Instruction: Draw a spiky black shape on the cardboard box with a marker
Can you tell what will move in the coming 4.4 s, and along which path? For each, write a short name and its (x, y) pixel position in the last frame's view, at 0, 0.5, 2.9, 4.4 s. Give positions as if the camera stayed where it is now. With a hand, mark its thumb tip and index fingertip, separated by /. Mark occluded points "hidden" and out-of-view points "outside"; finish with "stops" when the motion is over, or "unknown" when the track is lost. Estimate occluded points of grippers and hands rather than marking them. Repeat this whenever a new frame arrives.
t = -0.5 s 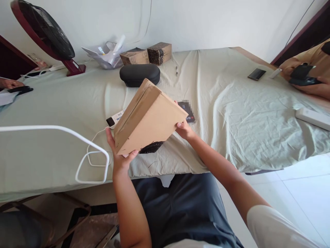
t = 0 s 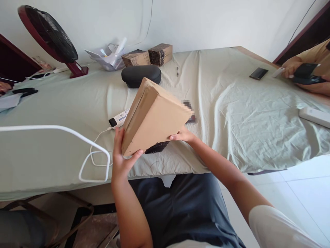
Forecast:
large cardboard box with spiky black drawing: (154, 117) (146, 131) (141, 131) (133, 136)
left hand: (142, 148)/(122, 128) (108, 167)/(121, 128) unknown
right hand: (170, 139)/(162, 124) (165, 132)/(160, 119) (165, 152)/(155, 126) (182, 121)/(192, 107)

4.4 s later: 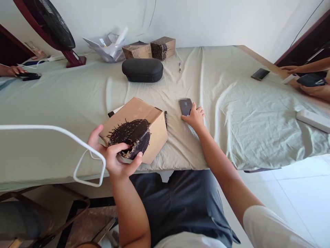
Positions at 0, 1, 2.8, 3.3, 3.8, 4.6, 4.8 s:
large cardboard box with spiky black drawing: (135, 130) (135, 131) hidden hidden (130, 135) (143, 139) (144, 141)
black smartphone with lit screen: (186, 107) (185, 106) (120, 182) (127, 171) (160, 152) (199, 129) (199, 129)
right hand: (183, 117)/(194, 104) (182, 118)/(190, 104) (135, 150)/(100, 172) (142, 145)/(108, 163) unknown

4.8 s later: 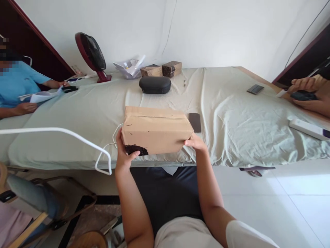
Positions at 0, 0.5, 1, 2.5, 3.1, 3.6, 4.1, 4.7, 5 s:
large cardboard box with spiky black drawing: (156, 131) (146, 133) (148, 131) (149, 128) (146, 122) (150, 126) (153, 118) (145, 117) (155, 117)
black smartphone with lit screen: (195, 123) (191, 118) (186, 115) stops
left hand: (139, 151)/(121, 130) (134, 147)/(125, 135) (139, 144)/(131, 134) (140, 142)/(129, 131) (142, 141)/(138, 135) (145, 144)/(138, 133) (148, 137)/(140, 124) (136, 127)/(132, 120) (141, 130)/(137, 121)
right hand: (184, 138)/(176, 122) (186, 125)/(197, 116) (184, 117)/(193, 108) (183, 122)/(188, 109) (173, 134)/(171, 113) (171, 137)/(173, 112) (172, 139)/(181, 110) (172, 140)/(174, 115) (173, 141)/(173, 116)

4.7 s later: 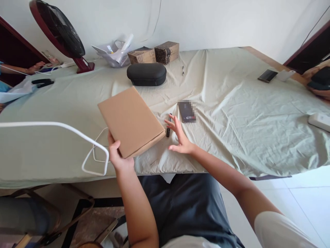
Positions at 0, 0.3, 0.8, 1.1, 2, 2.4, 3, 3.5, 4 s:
large cardboard box with spiky black drawing: (131, 122) (144, 121) (139, 127) (149, 132) (125, 128) (128, 129) (141, 128) (143, 127) (141, 130)
black marker: (169, 127) (169, 127) (169, 127) (169, 127) (171, 127) (174, 123) (172, 114) (182, 67) (140, 103)
black marker cap: (170, 117) (170, 117) (170, 117) (170, 118) (170, 119) (171, 117) (169, 106) (170, 132) (170, 132)
left hand: (119, 139)/(115, 127) (127, 141)/(123, 127) (137, 147)/(125, 125) (122, 141)/(133, 134) (130, 150)/(109, 136) (134, 150)/(110, 132) (143, 149)/(118, 128) (146, 152)/(120, 128) (145, 153)/(124, 132)
right hand: (168, 151)/(170, 118) (169, 153)/(169, 118) (170, 155)/(169, 120) (179, 141)/(161, 128) (167, 136)/(165, 135) (176, 129)/(173, 118) (172, 119)/(170, 114) (175, 68)/(177, 76) (128, 107)/(134, 111)

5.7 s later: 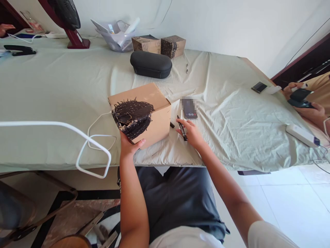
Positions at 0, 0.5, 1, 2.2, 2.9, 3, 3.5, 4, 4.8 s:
large cardboard box with spiky black drawing: (140, 115) (141, 113) (132, 112) (132, 114) (132, 114) (131, 114) (132, 115) (139, 112) (153, 107)
black marker: (182, 128) (171, 119) (171, 119) (175, 114) (177, 123) (177, 122) (181, 119) (183, 112) (197, 120)
black marker cap: (172, 125) (171, 120) (170, 116) (171, 111) (171, 125) (170, 125) (174, 122) (178, 114) (173, 125)
left hand: (146, 139)/(130, 122) (144, 139)/(128, 121) (135, 137)/(124, 124) (137, 137)/(121, 121) (137, 137)/(123, 122) stops
right hand: (177, 129)/(176, 120) (174, 112)/(167, 108) (170, 120)/(166, 114) (173, 115)/(172, 114) (170, 125)/(174, 126) (172, 123)/(174, 127) (172, 123)/(175, 125) (176, 116)/(177, 120) (168, 143)/(173, 143)

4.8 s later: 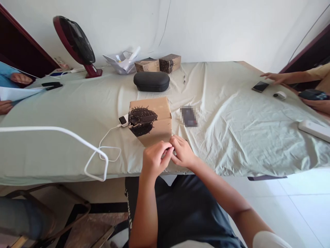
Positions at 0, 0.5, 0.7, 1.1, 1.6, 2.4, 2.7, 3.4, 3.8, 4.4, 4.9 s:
large cardboard box with spiky black drawing: (151, 121) (151, 121) (151, 121) (151, 121) (151, 121) (151, 121) (148, 120) (146, 121) (147, 121) (147, 124) (144, 125)
black marker: (180, 128) (184, 131) (183, 133) (194, 140) (206, 144) (184, 120) (175, 118) (171, 117) (173, 124) (172, 121) (171, 118)
black marker cap: (169, 133) (164, 143) (162, 143) (174, 145) (186, 148) hidden hidden hidden hidden hidden hidden
left hand: (170, 149)/(171, 146) (157, 143)/(152, 147) (157, 143)/(152, 148) (173, 148)/(167, 151) (184, 150)/(176, 154) (137, 139)/(137, 140) (147, 137)/(135, 130) (152, 140)/(145, 132) (151, 142)/(141, 133) (149, 146)/(144, 140) (147, 147)/(146, 142)
right hand: (167, 150)/(171, 150) (197, 123)/(202, 114) (191, 127)/(198, 118) (203, 133)/(209, 125) (209, 141)/(217, 134) (181, 126)/(180, 121) (174, 122)/(173, 112) (172, 126)/(168, 119) (173, 127)/(169, 117) (172, 127)/(169, 116) (175, 125)/(172, 118)

